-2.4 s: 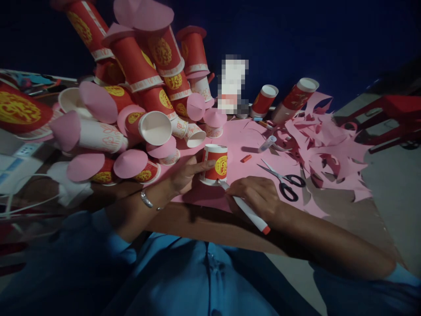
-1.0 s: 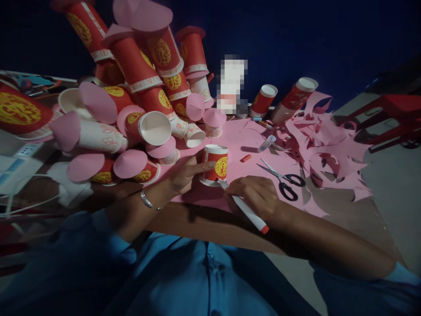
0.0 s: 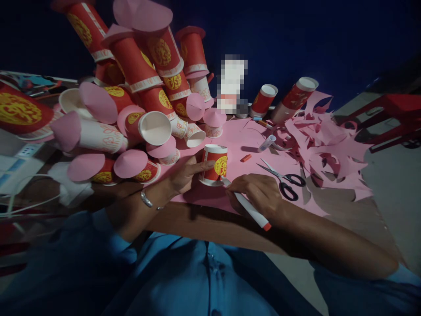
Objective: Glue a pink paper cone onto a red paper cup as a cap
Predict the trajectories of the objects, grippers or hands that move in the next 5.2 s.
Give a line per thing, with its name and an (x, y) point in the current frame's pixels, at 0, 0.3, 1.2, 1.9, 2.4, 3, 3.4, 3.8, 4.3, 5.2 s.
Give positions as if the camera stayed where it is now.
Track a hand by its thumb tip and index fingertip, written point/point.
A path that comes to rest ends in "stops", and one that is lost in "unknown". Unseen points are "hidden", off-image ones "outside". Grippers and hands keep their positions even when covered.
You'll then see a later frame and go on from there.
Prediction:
left hand: (217, 162)/(222, 155) (216, 162)/(223, 153) (215, 161)/(222, 154) (217, 161)/(222, 155) (213, 154)/(219, 149) (217, 166)/(220, 152) (215, 161)/(222, 154) stops
right hand: (229, 187)/(229, 193) (228, 189)/(229, 194) (229, 188)/(229, 195) (227, 193)/(228, 197) (227, 194)/(225, 192) (224, 200)/(224, 197) (230, 193)/(228, 191) (233, 194)/(229, 193) (233, 190)/(230, 196) (231, 194)/(229, 200)

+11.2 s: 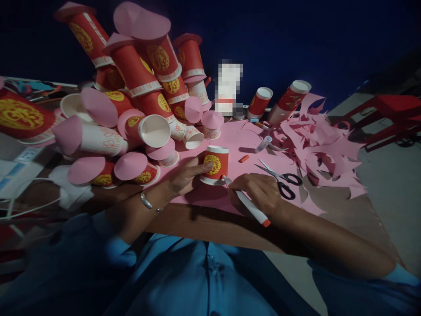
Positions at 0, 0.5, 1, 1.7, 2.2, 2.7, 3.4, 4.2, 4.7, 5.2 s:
white marker with red end: (246, 201) (245, 204) (244, 205) (243, 208) (239, 208) (239, 207) stops
right hand: (231, 187)/(231, 194) (230, 188)/(231, 195) (230, 189)/(228, 196) (228, 198)/(225, 198) (224, 200)/(224, 198) (225, 198)/(224, 197) (228, 198)/(227, 200) (228, 197)/(228, 200) stops

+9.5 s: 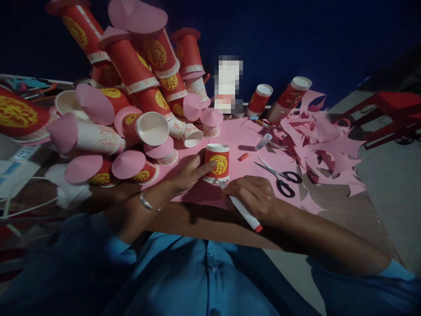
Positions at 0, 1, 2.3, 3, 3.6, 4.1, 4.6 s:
red paper cup with yellow emblem: (216, 164) (216, 163) (216, 163) (216, 163) (214, 155) (212, 158) (213, 159)
white marker with red end: (239, 207) (244, 206) (242, 206) (242, 208) (244, 189) (241, 203) (242, 206)
left hand: (218, 162)/(221, 155) (217, 160)/(221, 155) (218, 160)/(220, 157) (219, 160)/(221, 157) (209, 150)/(215, 148) (212, 158)/(217, 152) (214, 160)/(218, 151)
right hand: (225, 193)/(224, 195) (229, 190)/(228, 195) (229, 190)/(228, 196) (228, 193)/(227, 197) (229, 183)/(228, 177) (228, 194)/(224, 189) (227, 194)/(226, 196)

